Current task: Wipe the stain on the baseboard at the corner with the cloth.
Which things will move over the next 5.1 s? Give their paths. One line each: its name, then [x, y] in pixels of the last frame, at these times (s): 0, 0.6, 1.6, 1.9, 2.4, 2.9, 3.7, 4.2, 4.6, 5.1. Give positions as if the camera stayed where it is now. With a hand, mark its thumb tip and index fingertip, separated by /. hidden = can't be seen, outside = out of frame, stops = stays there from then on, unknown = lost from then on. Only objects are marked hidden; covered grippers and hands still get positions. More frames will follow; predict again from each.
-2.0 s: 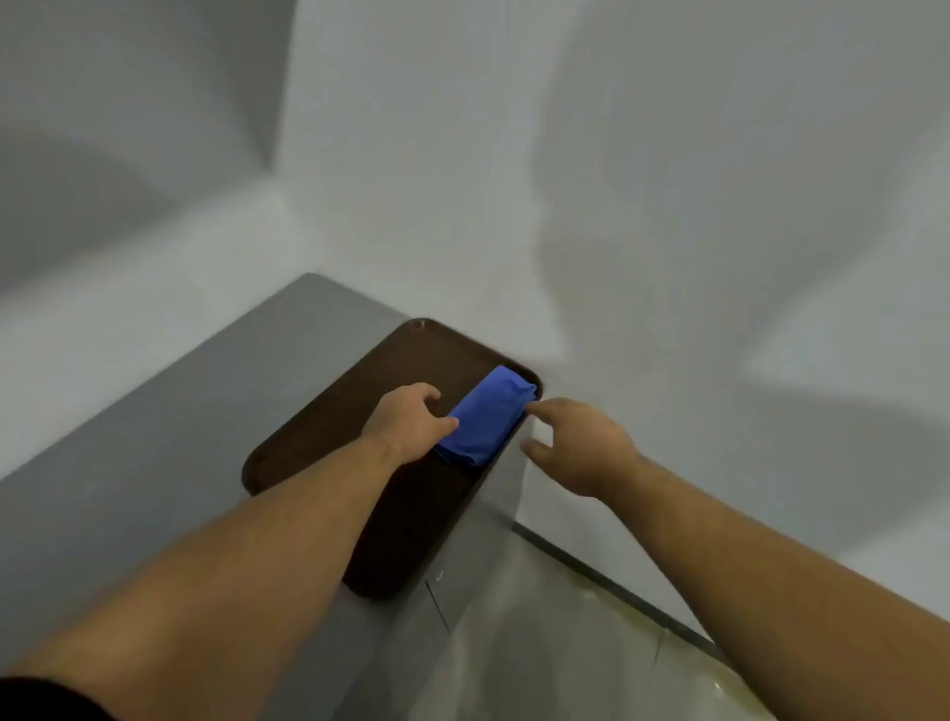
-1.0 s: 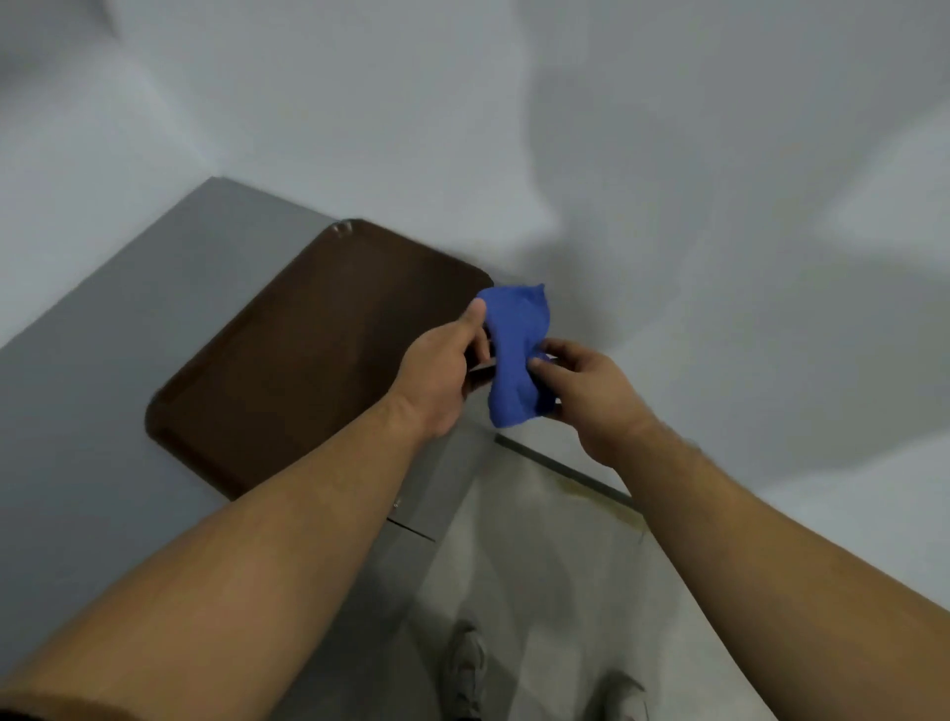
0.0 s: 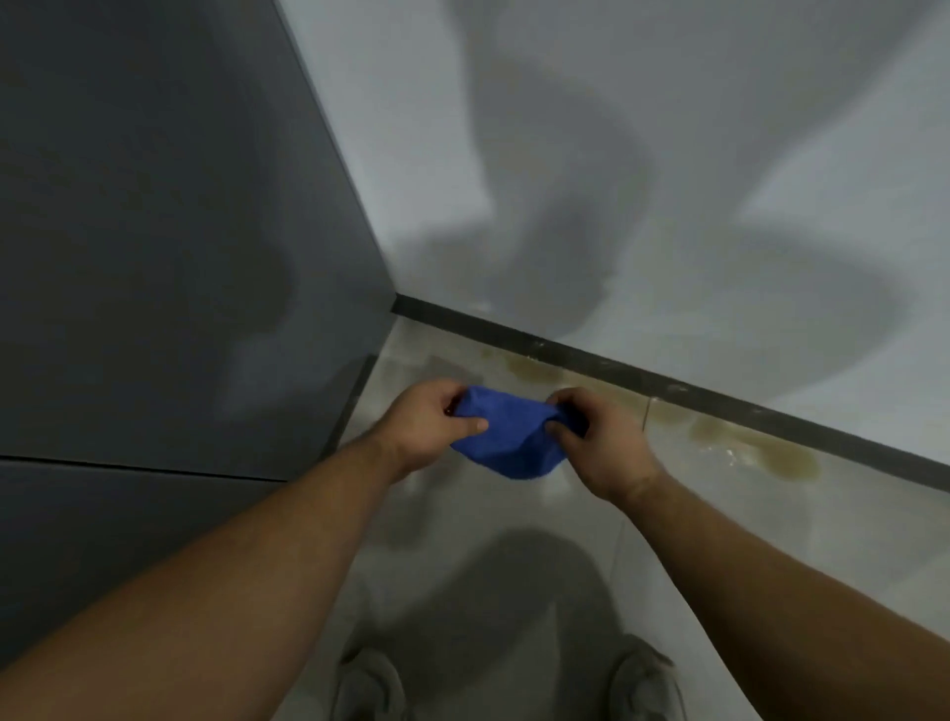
blue cloth: [515, 431] [514, 431] [484, 380] [518, 399] [537, 398] [538, 400] [577, 421] [574, 389] [572, 364] [556, 368]
left hand: [480, 420]/[481, 401] [478, 415]/[478, 388] [460, 400]/[446, 369] [469, 408]/[458, 377] [495, 414]/[485, 383] [505, 414]/[493, 386] [500, 410]/[497, 375] stops
right hand: [551, 423]/[545, 410] [546, 404]/[540, 389] [457, 390]/[456, 356] [490, 400]/[502, 369] [507, 399]/[521, 364] [509, 403]/[516, 368] [557, 430]/[551, 398] [557, 399]/[547, 375] [553, 375]/[550, 357] [537, 381]/[534, 357]

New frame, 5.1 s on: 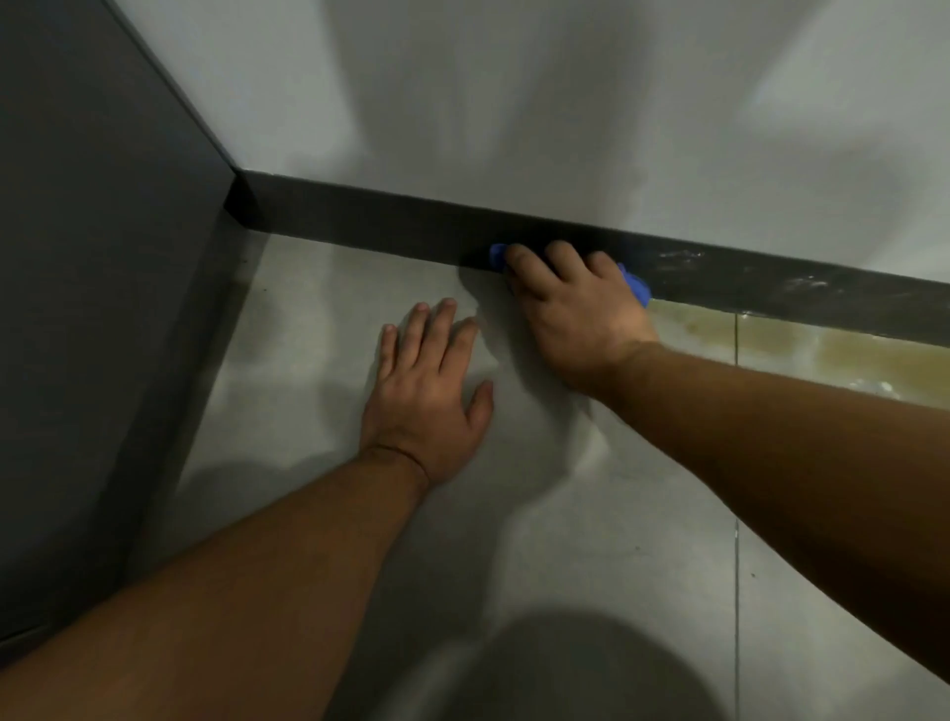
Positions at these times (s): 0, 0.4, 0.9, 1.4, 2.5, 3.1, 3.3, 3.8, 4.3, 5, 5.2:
blue cloth: [572, 282] [580, 315] [633, 362] [670, 401] [726, 327] [754, 325] [717, 301] [642, 355] [689, 413] [763, 444] [789, 426]
left hand: [482, 380]/[462, 319] [482, 381]/[464, 318] [484, 385]/[465, 319] [547, 387]/[530, 327] [548, 385]/[529, 326] [550, 384]/[529, 325] [550, 384]/[529, 326] [551, 387]/[528, 329] [553, 388]/[531, 329] [682, 495]/[665, 407] [681, 475]/[661, 396]
right hand: [540, 312]/[525, 272] [531, 312]/[524, 273] [609, 353]/[592, 295] [614, 366]/[644, 322] [679, 338]/[663, 298] [707, 314]/[691, 282] [672, 274]/[658, 243] [602, 324]/[594, 284] [631, 404]/[636, 349] [710, 439]/[698, 385] [733, 416]/[739, 363]

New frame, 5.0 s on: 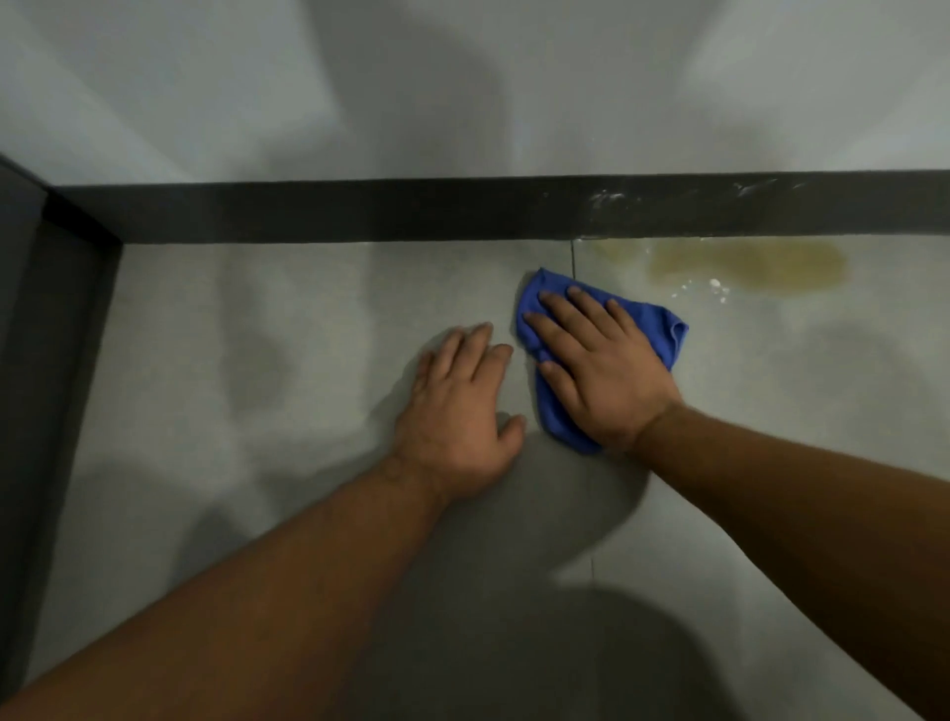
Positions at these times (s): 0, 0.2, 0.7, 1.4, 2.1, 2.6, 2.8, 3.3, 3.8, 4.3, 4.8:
blue cloth: [594, 354] [621, 334] [664, 360] [666, 310] [703, 309] [739, 314] [737, 350] [765, 327] [781, 324] [821, 315] [845, 311]
left hand: [521, 411]/[502, 336] [522, 394]/[500, 327] [559, 334]/[548, 284] [578, 340]/[549, 285] [576, 346]/[550, 287] [647, 358]/[637, 307] stops
right hand: [543, 357]/[538, 312] [568, 334]/[574, 284] [599, 359]/[611, 306] [617, 299]/[617, 250] [647, 290]/[661, 246] [689, 293]/[703, 246] [684, 343]/[680, 294] [711, 314]/[713, 270] [728, 307]/[731, 263] [773, 287]/[778, 250] [808, 271]/[826, 243]

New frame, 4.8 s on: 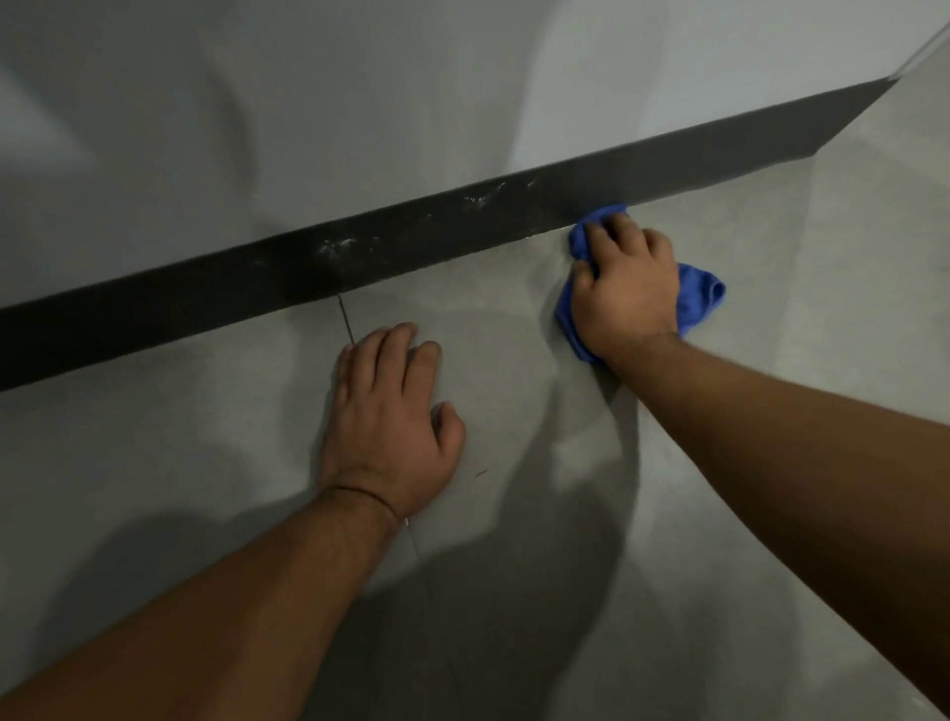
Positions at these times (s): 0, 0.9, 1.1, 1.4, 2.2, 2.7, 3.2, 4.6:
blue cloth: [628, 290] [545, 274] [481, 274] [489, 292] [611, 293] [494, 330] [432, 341] [326, 307]
left hand: [443, 406]/[425, 351] [324, 409]/[302, 360] [323, 408]/[300, 361] [321, 409]/[297, 363] [322, 408]/[297, 359] [323, 407]/[298, 359] [324, 410]/[298, 360] [239, 431]/[210, 380]
right hand: [581, 261]/[591, 227] [576, 223]/[568, 203] [503, 219]/[505, 206] [511, 234]/[519, 223] [599, 255]/[585, 248] [448, 318]/[444, 275] [395, 318]/[386, 283] [368, 246]/[381, 231]

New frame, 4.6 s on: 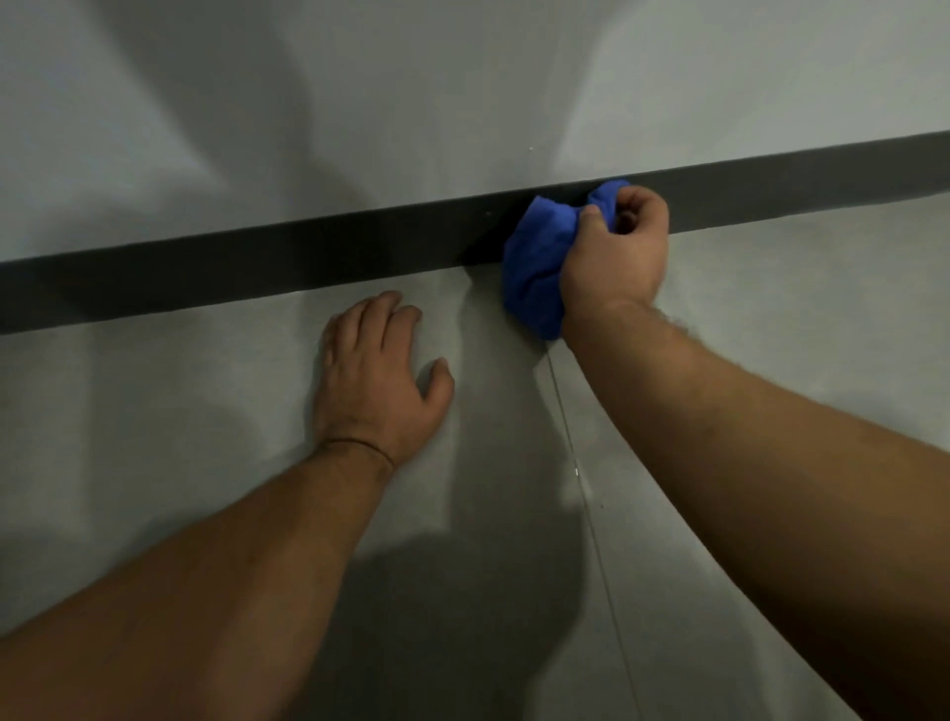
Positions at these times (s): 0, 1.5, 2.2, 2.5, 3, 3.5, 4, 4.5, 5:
blue cloth: [546, 260] [563, 273] [551, 328] [548, 338] [549, 306] [410, 310] [442, 281] [282, 290] [383, 307]
left hand: [439, 364]/[409, 318] [434, 362]/[410, 316] [436, 362]/[410, 315] [484, 346]/[469, 306] [597, 339]/[579, 277] [443, 321]/[424, 269] [456, 291]/[458, 245] [288, 292]/[273, 278] [400, 298]/[385, 285]
right hand: [588, 211]/[603, 199] [601, 228]/[611, 225] [530, 302]/[521, 268] [636, 294]/[623, 269] [647, 356]/[644, 323] [554, 361]/[545, 322] [501, 393]/[498, 342] [501, 390]/[499, 335] [503, 390]/[497, 335]

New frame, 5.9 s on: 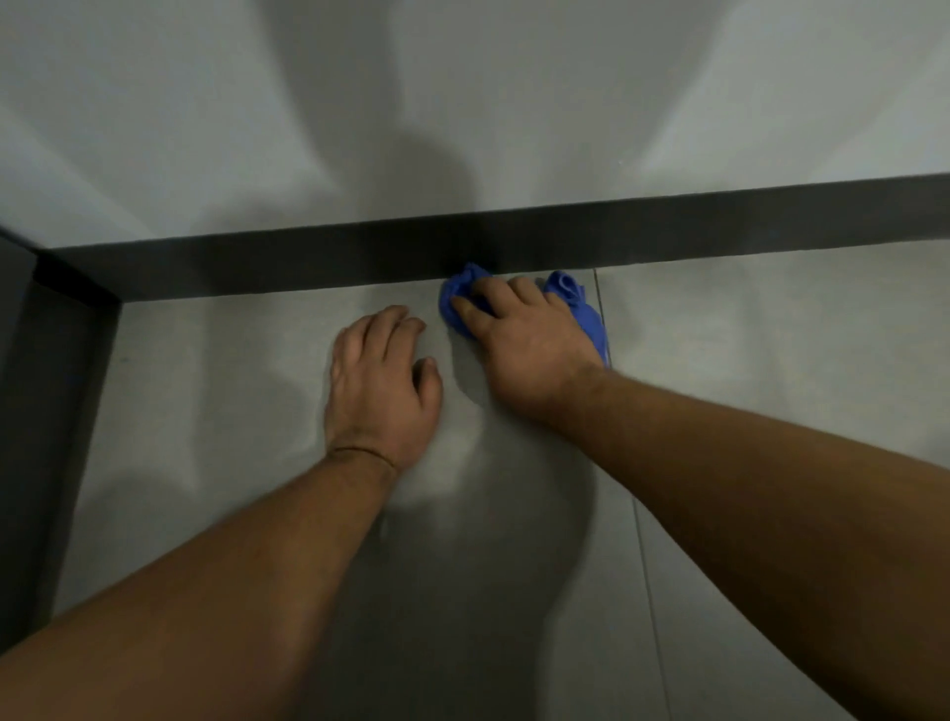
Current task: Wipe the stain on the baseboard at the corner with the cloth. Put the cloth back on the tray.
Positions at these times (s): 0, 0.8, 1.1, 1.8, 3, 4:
blue cloth: [524, 317] [667, 330] [666, 332] hidden hidden hidden
left hand: [422, 362]/[410, 324] [455, 343]/[443, 329] [632, 288]/[595, 274] unknown
right hand: [484, 346]/[461, 292] [713, 305]/[741, 288] [698, 290]/[693, 278] unknown

